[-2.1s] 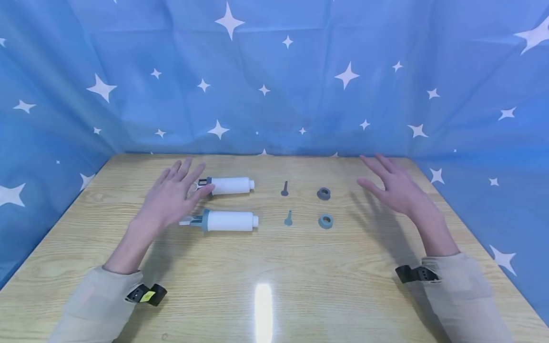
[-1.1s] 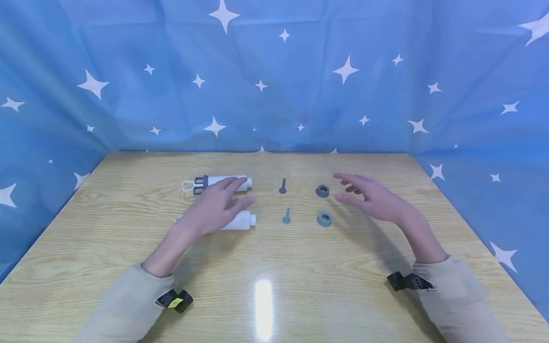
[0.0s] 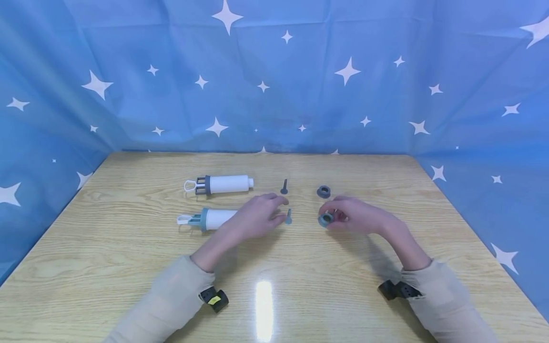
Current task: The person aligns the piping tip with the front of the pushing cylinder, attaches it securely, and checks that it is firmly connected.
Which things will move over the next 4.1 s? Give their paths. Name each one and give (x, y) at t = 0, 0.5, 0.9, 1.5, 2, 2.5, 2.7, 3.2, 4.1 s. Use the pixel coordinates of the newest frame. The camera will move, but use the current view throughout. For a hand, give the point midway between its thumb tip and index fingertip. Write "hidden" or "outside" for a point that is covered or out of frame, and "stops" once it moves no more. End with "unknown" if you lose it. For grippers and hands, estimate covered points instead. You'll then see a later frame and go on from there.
teal piping tip: (288, 218) (288, 218) (288, 219) (288, 200) (298, 200) (301, 203) (302, 203) (317, 202) (323, 201)
teal coupler ring: (326, 219) (328, 224) (325, 222) (318, 200) (316, 198) (312, 201) stops
left hand: (294, 211) (299, 215) (297, 214) (294, 206) (302, 206) (310, 206) (312, 207) (315, 207) (314, 202)
right hand: (331, 224) (335, 228) (334, 220) (328, 202) (324, 201) (321, 205) stops

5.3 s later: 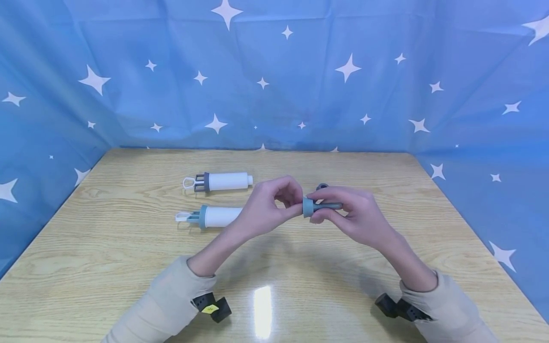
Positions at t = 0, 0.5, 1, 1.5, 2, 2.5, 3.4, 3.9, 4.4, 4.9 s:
white piping syringe with teal collar: (217, 216) (217, 216) (217, 216) (217, 216) (233, 217) (229, 220) (240, 206) (252, 206) (262, 205) (268, 201)
left hand: (311, 205) (309, 205) (285, 205) (261, 207) (242, 214) (234, 221) (251, 209) (265, 210) (277, 210) (285, 206)

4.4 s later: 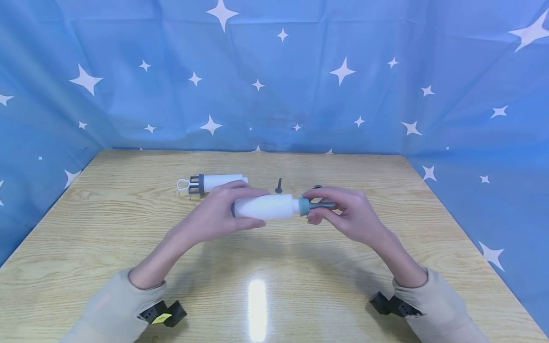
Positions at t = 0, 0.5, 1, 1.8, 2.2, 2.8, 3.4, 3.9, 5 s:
teal piping tip: (321, 205) (324, 202) (323, 202) (321, 200) (323, 203) (332, 207) (321, 204) (323, 204) (325, 208)

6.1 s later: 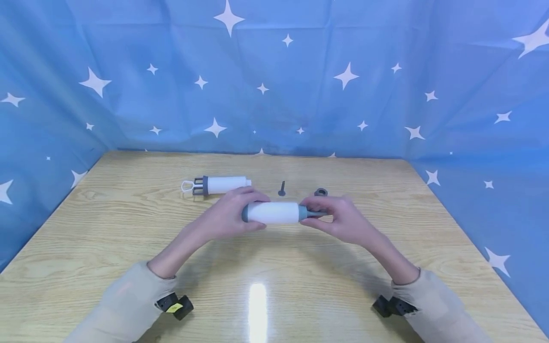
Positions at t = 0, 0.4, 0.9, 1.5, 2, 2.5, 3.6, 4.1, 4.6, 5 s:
white piping syringe with teal collar: (268, 212) (268, 219) (267, 227) (268, 225) stops
teal piping tip: (317, 213) (310, 221) (306, 227) (302, 224) (307, 224) stops
teal coupler ring: (303, 212) (299, 220) (296, 227) stops
left hand: (274, 215) (272, 221) (271, 229) (274, 222) (275, 208) (278, 199) (288, 187) (292, 187) (292, 198) (293, 196)
right hand: (307, 217) (302, 223) (299, 231) (300, 227) (313, 212) (326, 198) stops

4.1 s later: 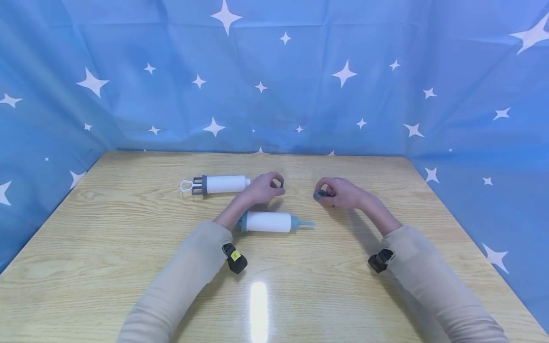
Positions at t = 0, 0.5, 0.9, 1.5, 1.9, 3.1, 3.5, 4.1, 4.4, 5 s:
gray piping tip: (282, 186) (283, 193) (284, 189) (279, 181) (284, 188) (282, 195) (284, 198) (291, 198) (289, 198) (301, 199)
gray coupler ring: (319, 194) (319, 196) (317, 198) (312, 186) (305, 185) (296, 193) (293, 196) (294, 193) (293, 195) (289, 199)
left hand: (291, 186) (291, 196) (292, 194) (288, 190) (289, 195) (290, 199) stops
right hand: (324, 197) (325, 198) (325, 199) (320, 189) (313, 189) (303, 197) (301, 201) (304, 198) (302, 200) (297, 204)

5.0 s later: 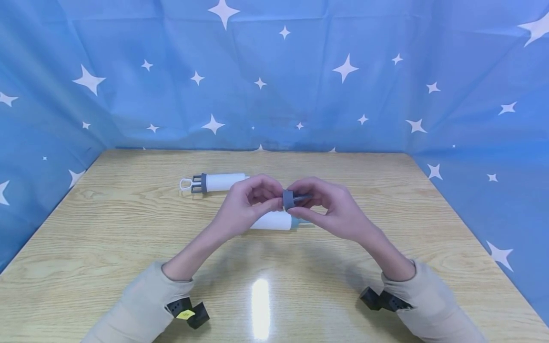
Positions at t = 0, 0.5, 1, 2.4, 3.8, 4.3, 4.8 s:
white piping syringe with gray collar: (219, 182) (219, 182) (219, 182) (219, 182) (222, 184) (222, 182) (231, 174)
gray piping tip: (300, 198) (300, 203) (301, 207) (308, 196) (311, 194) (313, 191) (317, 188)
gray coupler ring: (288, 198) (285, 203) (286, 206) (292, 196) (295, 193) (297, 191) (301, 187)
left hand: (290, 199) (288, 202) (290, 204) (255, 177) (222, 185) (223, 184) (233, 178)
right hand: (297, 203) (294, 207) (295, 211) (301, 197) (304, 194) (306, 192) (310, 188)

